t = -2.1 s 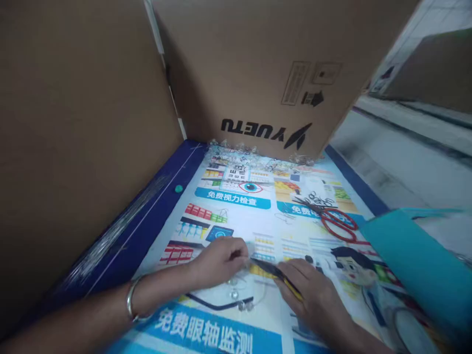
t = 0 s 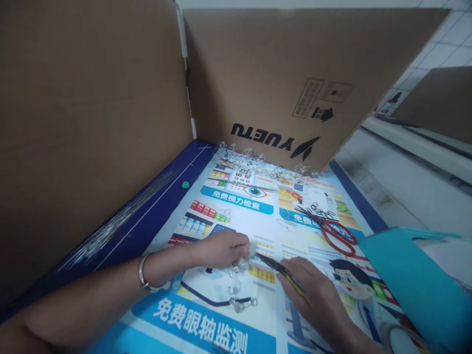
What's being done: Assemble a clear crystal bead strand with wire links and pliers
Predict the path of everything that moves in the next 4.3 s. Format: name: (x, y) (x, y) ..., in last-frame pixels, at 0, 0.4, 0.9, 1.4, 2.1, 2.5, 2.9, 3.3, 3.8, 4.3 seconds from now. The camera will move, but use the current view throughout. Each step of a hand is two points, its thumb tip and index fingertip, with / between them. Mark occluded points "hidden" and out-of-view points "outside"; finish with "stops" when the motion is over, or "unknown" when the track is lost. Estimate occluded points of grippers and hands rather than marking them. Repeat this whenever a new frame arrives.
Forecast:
yellow-handled needle-nose pliers: (283, 270) (275, 277) (276, 273) (278, 281) (266, 277) (272, 276) (263, 275) (268, 277) (277, 267) (277, 267)
clear crystal bead strand: (239, 288) (226, 289) (224, 288) (225, 290) (225, 295) (225, 290) (225, 290) (226, 287) (242, 284) (241, 284)
left hand: (248, 251)/(240, 262) (234, 255)/(230, 263) (234, 256)/(232, 259) (248, 245)/(243, 260) (252, 268)/(240, 270) (237, 246)/(232, 254) (238, 257)/(234, 264) (238, 258)/(234, 265) (253, 247)/(249, 256) (255, 263)/(250, 271)
right hand: (283, 276)/(280, 267) (276, 281)/(273, 272) (278, 275)/(275, 270) (281, 283)/(277, 291) (266, 283)/(263, 284) (269, 280)/(264, 275) (263, 281)/(259, 274) (267, 281)/(261, 272) (273, 270)/(270, 274) (275, 271)/(273, 279)

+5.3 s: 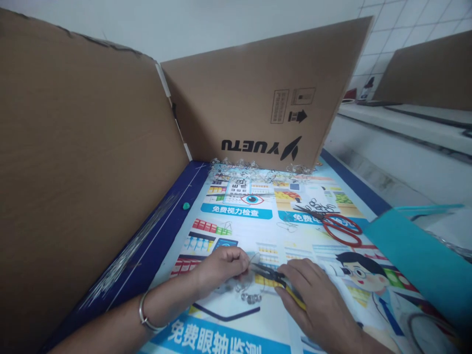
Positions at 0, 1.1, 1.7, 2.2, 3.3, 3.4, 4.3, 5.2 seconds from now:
clear crystal bead strand: (246, 289) (246, 293) (244, 295) (245, 295) (243, 297) (242, 294) (252, 300) (252, 311)
left hand: (253, 262)/(247, 272) (251, 268)/(247, 276) (250, 269)/(246, 278) (254, 268)/(248, 277) (253, 272)/(249, 279) (252, 268)/(248, 276) (253, 265)/(252, 272) (256, 281)/(255, 284)
right hand: (281, 288)/(278, 274) (283, 284)/(279, 273) (283, 284)/(278, 273) (280, 286)/(275, 276) (279, 285)/(277, 278) (281, 285)/(277, 275) (274, 302)/(279, 271) (292, 287)/(290, 285)

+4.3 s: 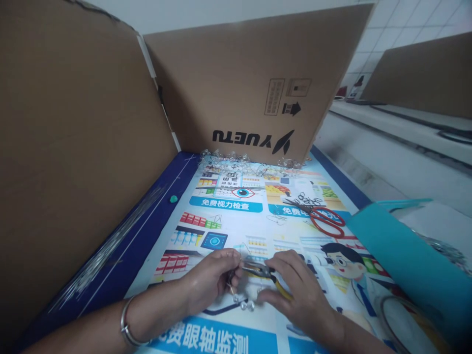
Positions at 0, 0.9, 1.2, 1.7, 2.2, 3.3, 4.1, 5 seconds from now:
yellow-handled needle-nose pliers: (270, 274) (278, 270) (278, 270) (275, 273) (265, 259) (267, 268) (258, 263) (256, 273)
clear crystal bead strand: (240, 294) (241, 304) (242, 303) (243, 312) (244, 300) (244, 298) (247, 301) (245, 307)
left hand: (242, 258)/(242, 266) (245, 275)/(245, 278) (244, 275)/(245, 275) (253, 291)/(261, 282) (239, 258)/(247, 262) (237, 251)/(242, 268) (247, 259)/(244, 271) (243, 274)/(242, 294)
right hand: (263, 294)/(268, 264) (281, 279)/(279, 277) (278, 277)/(278, 282) (275, 281)/(272, 283) (261, 265)/(262, 271) (255, 275)/(257, 274) (251, 269)/(252, 269) (255, 283)/(251, 285)

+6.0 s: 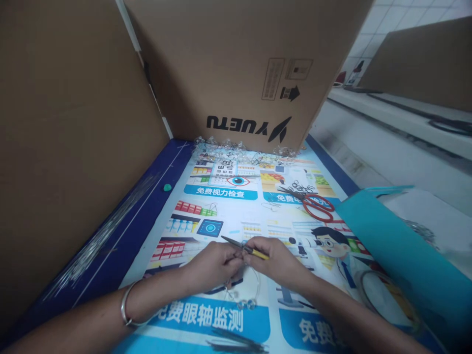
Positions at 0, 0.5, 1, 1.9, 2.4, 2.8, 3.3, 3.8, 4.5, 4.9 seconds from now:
yellow-handled needle-nose pliers: (250, 251) (251, 255) (253, 256) (259, 252) (259, 248) (262, 242) (262, 238) (263, 239) (261, 241) (260, 241)
clear crystal bead strand: (241, 289) (241, 294) (242, 299) (260, 285) (253, 284) (256, 273) (262, 275) (260, 268) (255, 276) (253, 281)
left hand: (240, 262)/(240, 279) (242, 265)/(241, 284) (244, 273)/(245, 282) (262, 294)/(265, 293) (257, 277)/(253, 269) (257, 272)/(249, 246) (274, 280)/(257, 240) (262, 266)/(255, 245) (261, 266)/(251, 249) (256, 258)/(254, 258)
right hand: (246, 258)/(246, 261) (249, 259)/(247, 263) (256, 261)/(250, 263) (260, 258)/(257, 259) (261, 254)/(263, 260) (263, 246)/(260, 250) (264, 244)/(266, 249) (264, 245)/(267, 250) (264, 247)/(264, 251) (265, 248)/(263, 250)

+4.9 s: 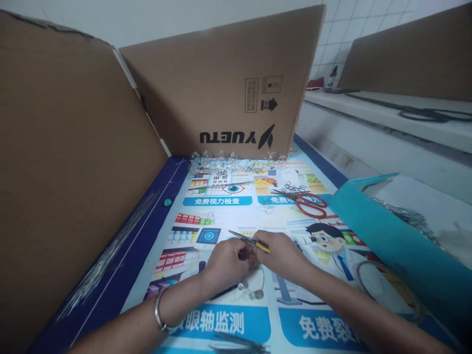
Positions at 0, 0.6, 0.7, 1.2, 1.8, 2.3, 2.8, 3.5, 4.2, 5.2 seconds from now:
yellow-handled needle-nose pliers: (254, 243) (254, 242) (255, 242) (252, 238) (245, 243) (247, 251) (242, 261) (254, 259) (250, 265) (251, 264)
clear crystal bead strand: (251, 282) (249, 278) (249, 276) (249, 277) (234, 278) (231, 278) (229, 285) (216, 283) (217, 290) (216, 290)
left hand: (252, 259)/(250, 260) (250, 258)/(250, 257) (252, 258)/(249, 256) (248, 261)/(248, 254) (230, 250)/(225, 258) (221, 246)/(223, 260) (222, 251)/(226, 260) (219, 245)/(222, 254) (223, 252)/(228, 257) (221, 249)/(224, 258)
right hand: (260, 248)/(258, 251) (258, 249)/(260, 253) (257, 249)/(262, 255) (256, 245)/(256, 249) (242, 250)/(244, 254) (241, 257)/(242, 262) (241, 267)/(238, 272) (251, 267)/(246, 257) (250, 270)/(241, 259) (250, 272)/(243, 263)

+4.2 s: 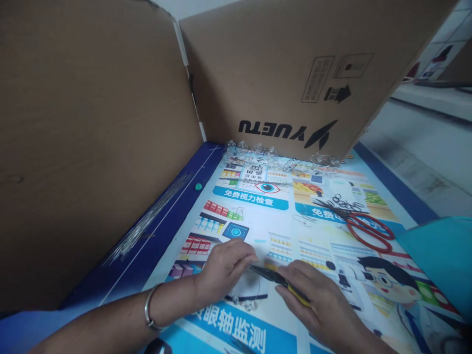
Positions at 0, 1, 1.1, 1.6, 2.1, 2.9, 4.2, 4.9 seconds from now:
clear crystal bead strand: (243, 296) (243, 297) (243, 297) (242, 297) (243, 298) (246, 297) (260, 294) (261, 292)
left hand: (255, 258)/(259, 265) (254, 255)/(256, 265) (254, 256)/(256, 266) (256, 259)/(256, 269) (252, 252)/(253, 267) (248, 256)/(241, 275) (246, 272)/(244, 281) (249, 270)/(247, 276)
right hand: (282, 287)/(272, 271) (283, 290)/(274, 276) (283, 291)/(273, 277) (281, 293)/(273, 284) (281, 291)/(274, 285) (283, 287)/(275, 279) (287, 297)/(283, 279) (290, 287)/(286, 276)

